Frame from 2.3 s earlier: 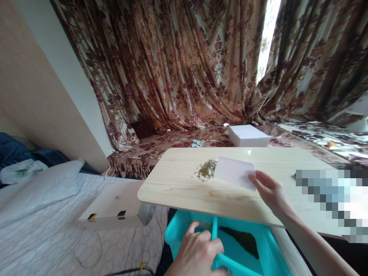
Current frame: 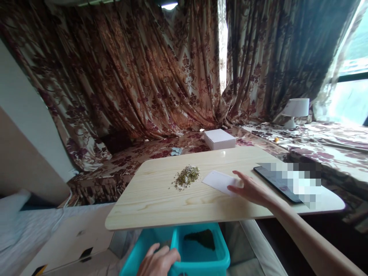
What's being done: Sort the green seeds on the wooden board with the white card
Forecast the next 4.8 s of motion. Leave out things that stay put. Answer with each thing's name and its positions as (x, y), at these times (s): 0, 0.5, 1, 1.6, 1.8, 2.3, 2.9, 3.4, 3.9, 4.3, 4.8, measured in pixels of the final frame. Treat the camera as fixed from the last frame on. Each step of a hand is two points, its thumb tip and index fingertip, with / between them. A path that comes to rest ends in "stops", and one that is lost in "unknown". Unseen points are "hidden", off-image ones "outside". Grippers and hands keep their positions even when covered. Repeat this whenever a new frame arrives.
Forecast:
white plastic card: (220, 182) (218, 182) (222, 176) (219, 174) (218, 173) (214, 177) (212, 179) (210, 176) (207, 176) (205, 175) (207, 177)
right hand: (230, 185)/(232, 173) (222, 189)/(222, 173) (232, 168)/(229, 167) unknown

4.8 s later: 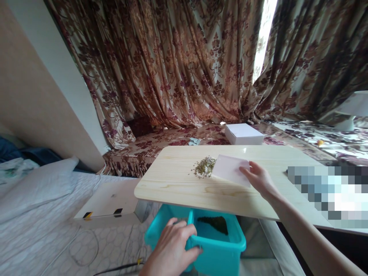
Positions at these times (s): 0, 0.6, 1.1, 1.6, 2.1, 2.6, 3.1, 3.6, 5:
white plastic card: (231, 170) (228, 170) (227, 171) (225, 172) (217, 173) (220, 186) (228, 173) (230, 172) (224, 173)
teal two-compartment bin: (194, 236) (193, 237) (193, 237) (190, 236) (185, 234) (186, 235) (193, 237) (192, 237) (189, 236)
left hand: (197, 245)/(198, 243) (197, 246)/(197, 244) (196, 245)/(196, 243) (193, 243)/(192, 240) (189, 241)/(187, 239) (190, 242)/(189, 239) (195, 245)/(195, 243) (195, 246)/(195, 243) (191, 245)/(191, 242)
right hand: (239, 166)/(241, 165) (235, 167)/(236, 165) (235, 167)/(235, 167) (233, 168)/(234, 167) (223, 170)/(227, 170) (227, 177)/(229, 177) (236, 170)/(239, 172) (238, 169)/(240, 169) (231, 169)/(234, 170)

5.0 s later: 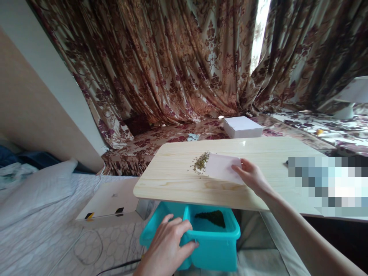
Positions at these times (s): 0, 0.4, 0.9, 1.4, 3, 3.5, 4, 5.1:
white plastic card: (224, 168) (218, 173) (207, 182) (239, 165) (233, 166) (222, 179) (231, 169) (233, 161)
teal two-compartment bin: (190, 233) (188, 232) (181, 230) (194, 234) hidden hidden (214, 224) (192, 222)
left hand: (192, 242)/(192, 239) (191, 240)/(190, 237) (184, 237)/(183, 234) (196, 242)/(196, 238) unknown
right hand: (231, 164)/(233, 164) (226, 168)/(228, 169) (212, 176)/(216, 177) (248, 162)/(249, 161) (240, 161)/(242, 163) (227, 173)/(231, 177) (238, 165)/(239, 167) (240, 158)/(242, 159)

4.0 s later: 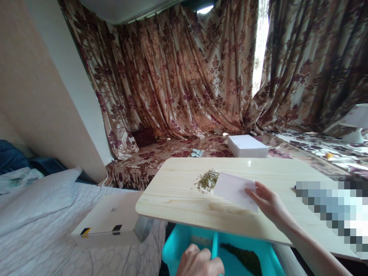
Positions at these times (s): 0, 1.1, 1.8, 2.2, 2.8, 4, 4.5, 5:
white plastic card: (236, 190) (238, 181) (235, 182) (243, 183) (241, 186) (237, 184) (237, 185) (240, 187)
teal two-compartment bin: (219, 253) (194, 248) (197, 255) (201, 258) (203, 259) (202, 261) (202, 260) (200, 250)
left hand: outside/(215, 273) outside/(196, 265) outside/(200, 267) outside/(203, 269) outside/(206, 269) outside/(205, 271) (206, 275)/(205, 269) (201, 271)/(201, 262)
right hand: (243, 186)/(245, 189) (245, 180)/(247, 180) (243, 180)/(243, 180) (250, 181)/(250, 181) (249, 184)/(251, 187) (244, 181)/(245, 182) (243, 181)/(244, 183) (248, 184)/(250, 185)

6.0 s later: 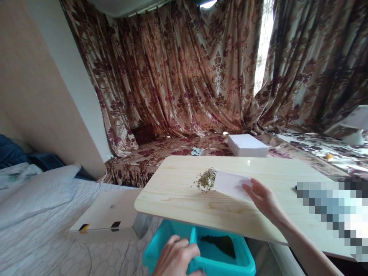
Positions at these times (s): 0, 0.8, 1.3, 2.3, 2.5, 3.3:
white plastic card: (233, 186) (223, 186) (223, 183) (228, 216) (238, 195) (248, 190)
teal two-compartment bin: (196, 250) (192, 250) (190, 247) (192, 249) (200, 251) (204, 254)
left hand: outside/(198, 262) (196, 274)/(195, 262) (192, 272)/(191, 260) (197, 274)/(196, 262) outside/(200, 262) outside/(205, 265)
right hand: (241, 183)/(242, 187) (231, 183)/(232, 186) (231, 182)/(232, 184) (239, 206)/(239, 212) (249, 196)/(247, 198) (261, 191)/(259, 189)

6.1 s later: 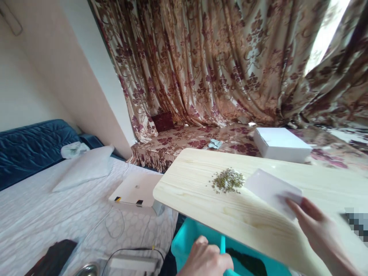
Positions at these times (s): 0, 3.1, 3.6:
white plastic card: (273, 192) (259, 195) (259, 195)
right hand: (288, 200)/(286, 197) (271, 196)/(270, 195) (270, 196)/(269, 194)

